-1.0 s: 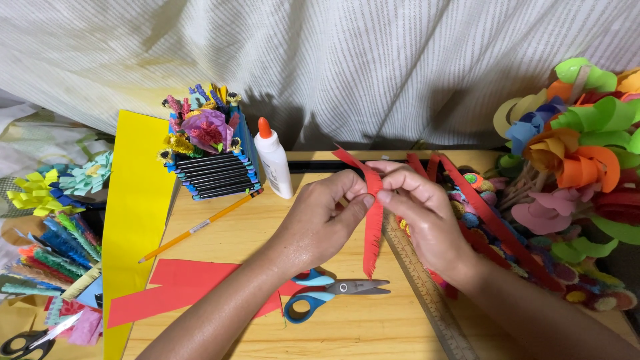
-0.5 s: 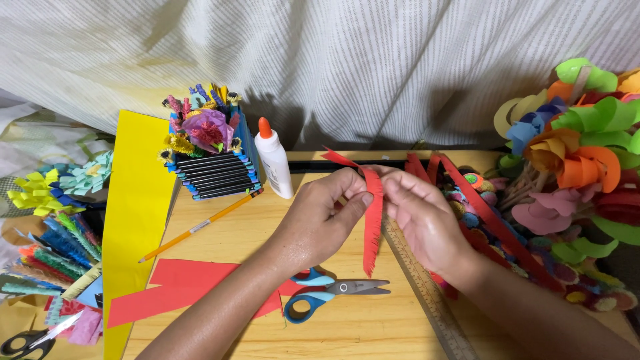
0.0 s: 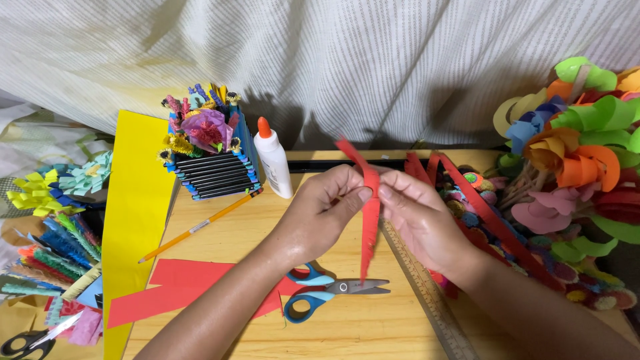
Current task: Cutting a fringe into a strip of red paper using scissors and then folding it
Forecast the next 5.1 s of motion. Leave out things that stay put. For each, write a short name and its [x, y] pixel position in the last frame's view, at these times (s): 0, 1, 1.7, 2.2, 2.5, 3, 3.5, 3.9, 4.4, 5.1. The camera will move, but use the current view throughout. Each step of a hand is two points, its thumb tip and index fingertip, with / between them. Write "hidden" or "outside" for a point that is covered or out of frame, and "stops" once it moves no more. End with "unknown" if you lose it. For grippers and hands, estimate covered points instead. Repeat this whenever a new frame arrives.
fringed red paper strip: [371, 202] [372, 201] [373, 189] [372, 183] [372, 177] [372, 172] [369, 168] [365, 164] [371, 155] [368, 150]
right hand: [378, 190]/[374, 200] [379, 193]/[372, 198] [380, 179]/[365, 190] [375, 190]/[371, 198] [382, 178]/[372, 196] [379, 186]/[372, 195] [386, 183]/[376, 194] [372, 193]/[369, 201] [374, 196]/[373, 203] [379, 193]/[370, 197]

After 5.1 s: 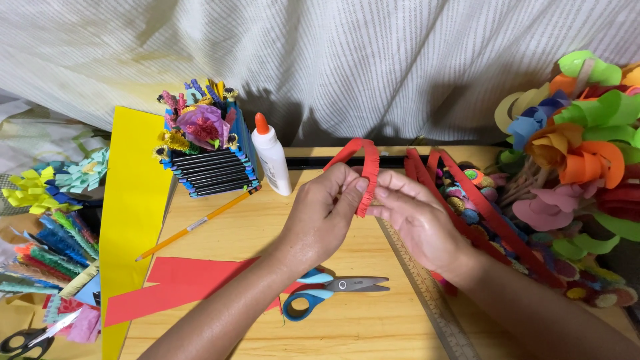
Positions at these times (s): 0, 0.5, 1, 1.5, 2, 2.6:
fringed red paper strip: [368, 146] [373, 145] [372, 144] [339, 204] [364, 212] [347, 218]
left hand: [362, 181]/[359, 200] [362, 185]/[360, 202] [363, 190]/[364, 200] [338, 163]/[338, 177] [329, 217]/[340, 228] [319, 204]/[314, 211]
right hand: [379, 190]/[370, 194] [382, 186]/[375, 193] [380, 185]/[376, 198] [339, 244]/[349, 242] [425, 188]/[382, 162] [356, 218]/[351, 211]

